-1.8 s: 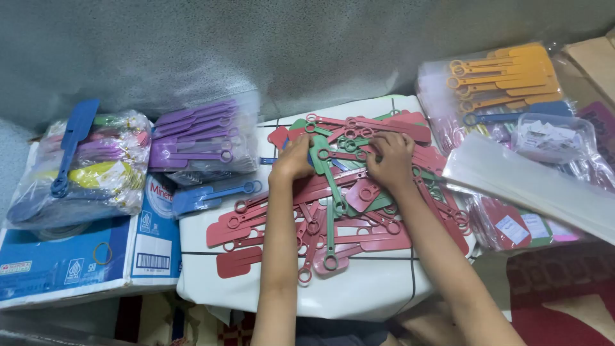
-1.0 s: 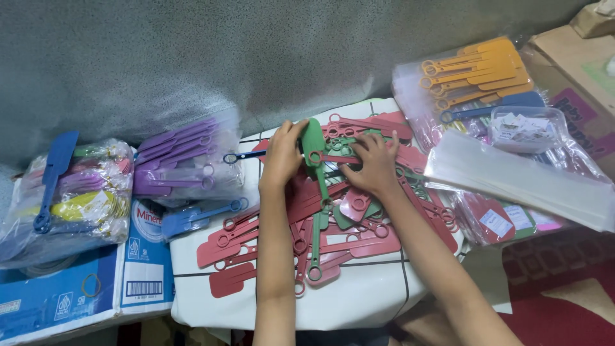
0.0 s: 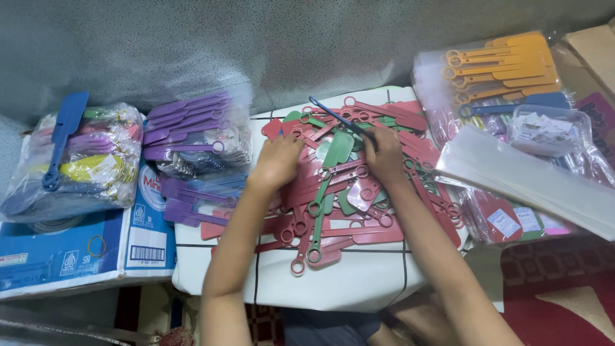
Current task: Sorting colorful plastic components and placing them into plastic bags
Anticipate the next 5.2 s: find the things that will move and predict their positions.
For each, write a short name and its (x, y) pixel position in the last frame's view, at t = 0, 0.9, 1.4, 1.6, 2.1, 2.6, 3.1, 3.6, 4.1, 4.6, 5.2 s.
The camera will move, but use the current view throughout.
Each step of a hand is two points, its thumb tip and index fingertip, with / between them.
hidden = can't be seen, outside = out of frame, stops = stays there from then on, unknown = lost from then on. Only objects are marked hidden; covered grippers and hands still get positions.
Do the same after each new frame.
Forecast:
blue plastic spatula: (346, 122) (345, 122) (346, 122) (346, 121) (347, 121) (346, 120) (346, 118) (355, 125) (371, 124) (371, 121) (364, 129)
bagged purple spatulas: (197, 207) (212, 209) (182, 139) (182, 137) (181, 130) stops
left hand: (290, 162)/(301, 149) (223, 209)/(225, 203) (221, 138)/(215, 125) (233, 139)/(215, 125) (223, 120)/(203, 113) (269, 114)/(246, 99) (281, 114)/(280, 103) (316, 114)/(312, 104) (331, 124)/(334, 118) (331, 123)/(335, 113) (320, 119)/(321, 112)
right hand: (360, 136)/(364, 132) (360, 133)/(365, 131) (360, 134)/(366, 130) (360, 134)/(366, 131) (360, 133)/(366, 130) (360, 133)/(364, 130) (362, 132)/(366, 128) (381, 127)/(388, 118) (401, 114)/(414, 109) (377, 121)/(425, 101) (374, 125)/(403, 120)

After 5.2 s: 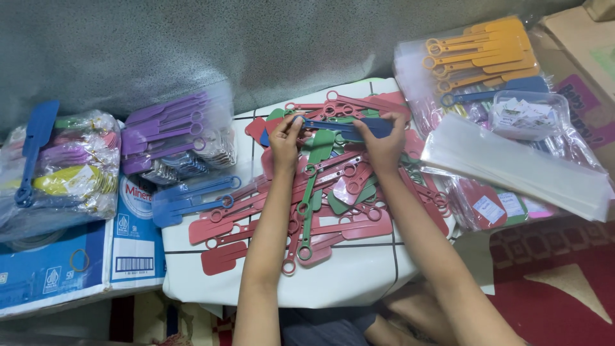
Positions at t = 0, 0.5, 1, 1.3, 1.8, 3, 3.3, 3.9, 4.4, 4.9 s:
blue plastic spatula: (344, 127) (329, 116) (327, 114) (345, 114) (339, 113) (326, 115) (308, 124) (326, 116) (345, 112) (356, 119)
left hand: (300, 119)/(300, 112) (280, 117)/(281, 110) (280, 117)/(280, 111) (299, 122)/(298, 117) (292, 118)/(289, 117) (282, 116)/(280, 108) (298, 116)/(256, 109) (274, 115)/(280, 111) (296, 119)/(300, 119) (321, 134)/(321, 132)
right hand: (354, 123)/(382, 117) (391, 112)/(387, 115) (366, 117)/(377, 108) (348, 121)/(399, 95) (384, 117)/(386, 101) (366, 117)/(372, 115) (340, 133)/(349, 128) (372, 116)/(376, 117) (363, 119)/(402, 102) (363, 117)/(417, 101)

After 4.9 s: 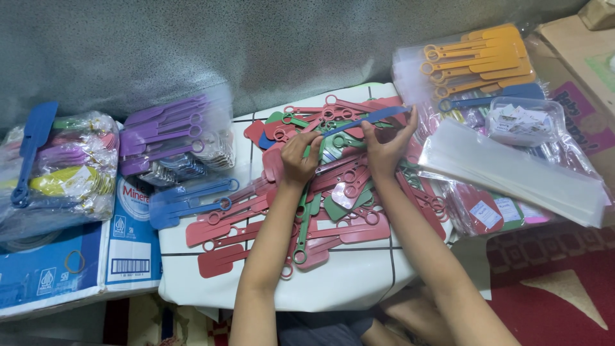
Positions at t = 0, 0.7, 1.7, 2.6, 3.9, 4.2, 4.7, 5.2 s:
blue plastic spatula: (357, 123) (347, 122) (329, 126) (357, 122) (354, 119) (355, 122) (347, 122) (316, 126)
left hand: (323, 137)/(323, 135) (296, 128)/(301, 123) (323, 127)/(275, 110) (320, 135)/(320, 121) (320, 131)/(306, 117) (324, 133)/(311, 123) (314, 128)/(305, 119) (308, 122)/(262, 113)
right hand: (365, 121)/(418, 106) (387, 119)/(392, 111) (365, 125)/(374, 118) (357, 124)/(408, 108) (402, 124)/(409, 110) (383, 121)/(405, 106) (379, 119)/(393, 107) (366, 123)/(360, 122)

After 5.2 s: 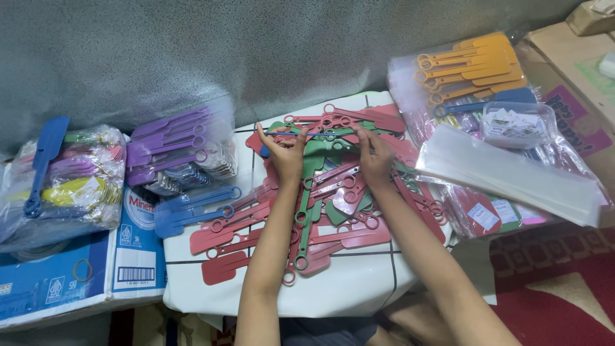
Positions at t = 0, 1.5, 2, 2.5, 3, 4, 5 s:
blue plastic spatula: (312, 134) (341, 140) (339, 130) (343, 132) (335, 132) (330, 119) (334, 142)
left hand: (305, 130)/(261, 123) (297, 136)/(304, 140) (286, 132)/(297, 139) (294, 133)/(304, 139) (306, 133)/(289, 121) (340, 156)/(325, 123) (292, 135)/(301, 138)
right hand: (360, 130)/(355, 129) (393, 126)/(387, 134) (381, 135)/(390, 117) (360, 129)/(389, 117) (387, 129)/(384, 118) (351, 139)/(353, 138) (376, 127)/(372, 126)

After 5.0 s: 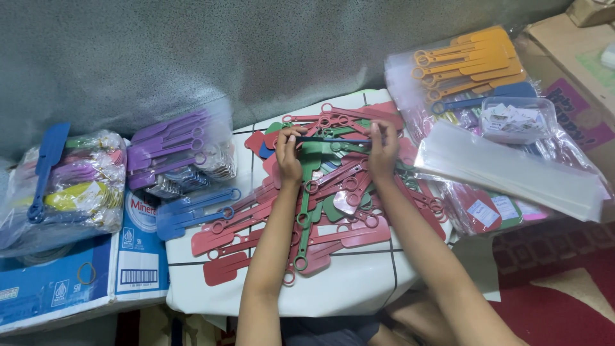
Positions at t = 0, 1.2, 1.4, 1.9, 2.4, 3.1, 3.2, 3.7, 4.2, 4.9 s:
blue plastic spatula: (332, 140) (327, 153) (329, 138) (327, 128) (325, 166) (315, 156) (312, 144) (311, 127) (272, 135) (295, 141)
left hand: (290, 134)/(299, 137) (274, 137)/(293, 122) (281, 136)/(296, 119) (296, 141)/(302, 117) (281, 142)/(314, 146) (263, 139)/(289, 135) (262, 139)/(286, 134) (296, 130)/(298, 127) (274, 123)/(282, 119) (299, 131)/(301, 115)
right hand: (374, 124)/(370, 123) (350, 154)/(339, 140) (360, 139)/(352, 125) (349, 142)/(355, 117) (348, 154)/(344, 132) (340, 158)/(336, 139) (341, 150)/(338, 139) (342, 146)/(337, 140) (354, 128)/(350, 126) (443, 153)/(457, 129)

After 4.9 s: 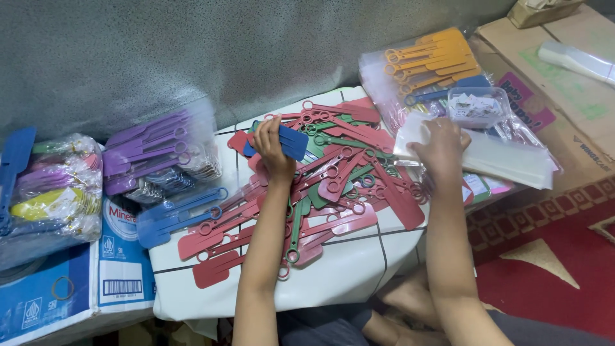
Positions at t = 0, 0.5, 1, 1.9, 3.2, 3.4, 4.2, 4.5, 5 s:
blue plastic spatula: (277, 141) (282, 142) (310, 149) (268, 137) (265, 146) (292, 146) (300, 132) (306, 138) (300, 134)
clear plastic bag: (452, 152) (449, 148) (349, 134) (389, 136) (305, 127) (314, 120) (348, 109) stops
left hand: (280, 131)/(281, 115) (286, 135)/(291, 122) (325, 141)/(322, 126) (268, 128)/(264, 127) (282, 130)/(278, 130) (299, 137)/(294, 129) (321, 142)/(300, 114) (326, 149)/(307, 123) (319, 143)/(298, 122)
right hand: (413, 146)/(423, 124) (425, 134)/(426, 131) (331, 138)/(324, 132) (373, 117)/(370, 111) (299, 137)/(294, 127) (309, 127)/(305, 118) (337, 120)/(338, 110) (348, 113)/(347, 110) (349, 113)/(348, 116)

